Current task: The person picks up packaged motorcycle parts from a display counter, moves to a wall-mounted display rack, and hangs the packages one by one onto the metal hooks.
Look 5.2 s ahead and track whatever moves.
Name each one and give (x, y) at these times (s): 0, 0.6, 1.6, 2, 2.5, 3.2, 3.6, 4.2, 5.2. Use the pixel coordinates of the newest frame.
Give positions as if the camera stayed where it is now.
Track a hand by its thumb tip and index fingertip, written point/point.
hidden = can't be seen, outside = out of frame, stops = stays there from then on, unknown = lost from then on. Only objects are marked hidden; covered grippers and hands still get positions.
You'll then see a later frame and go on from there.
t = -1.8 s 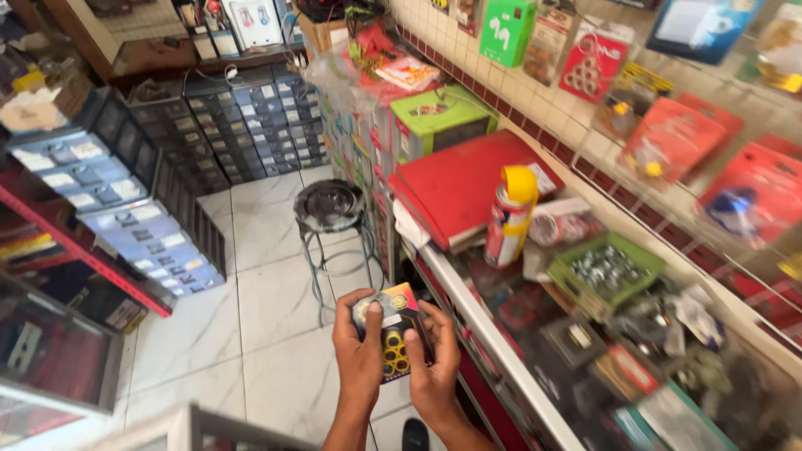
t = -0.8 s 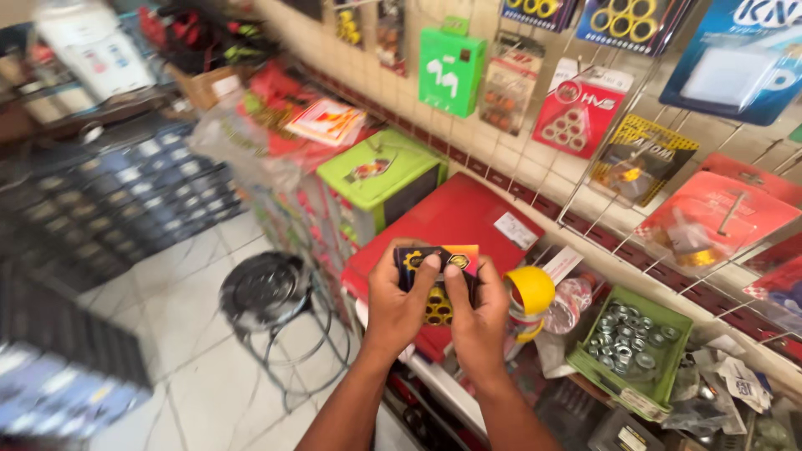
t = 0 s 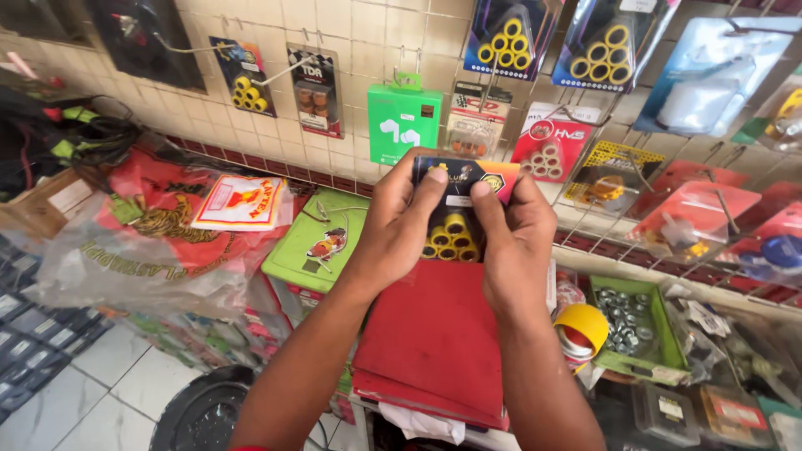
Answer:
blister pack of six yellow roller weights: (461, 209) (442, 193) outside outside outside (355, 0) outside outside outside
left hand: (442, 170)/(460, 168) (441, 155)/(446, 149) outside outside outside outside outside outside outside
right hand: (479, 187)/(476, 176) (483, 164)/(466, 152) outside outside outside outside outside outside outside

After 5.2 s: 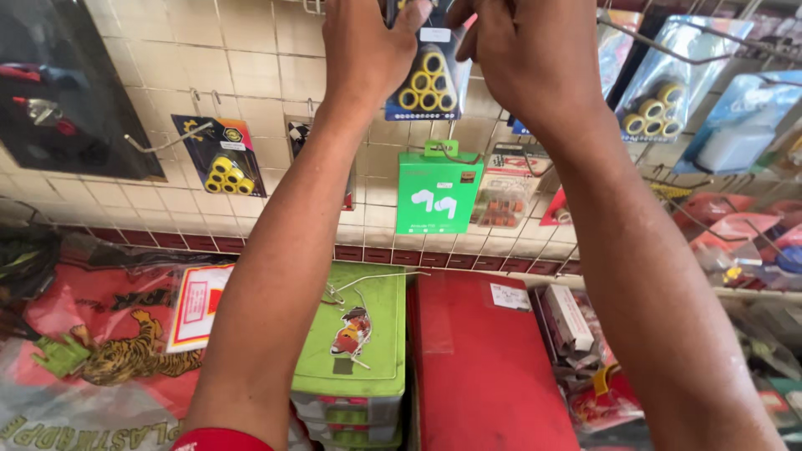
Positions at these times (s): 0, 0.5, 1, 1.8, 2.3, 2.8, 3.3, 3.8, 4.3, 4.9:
left hand: (421, 3)/outside (424, 8)/outside (421, 17)/outside (426, 19)/outside (437, 10)/outside (433, 9)/outside (435, 14)/outside (441, 23)/outside (434, 38)/outside (431, 55)/(405, 2)
right hand: outside/(466, 0) outside/(490, 7) (461, 16)/(464, 19) (475, 12)/outside outside unknown

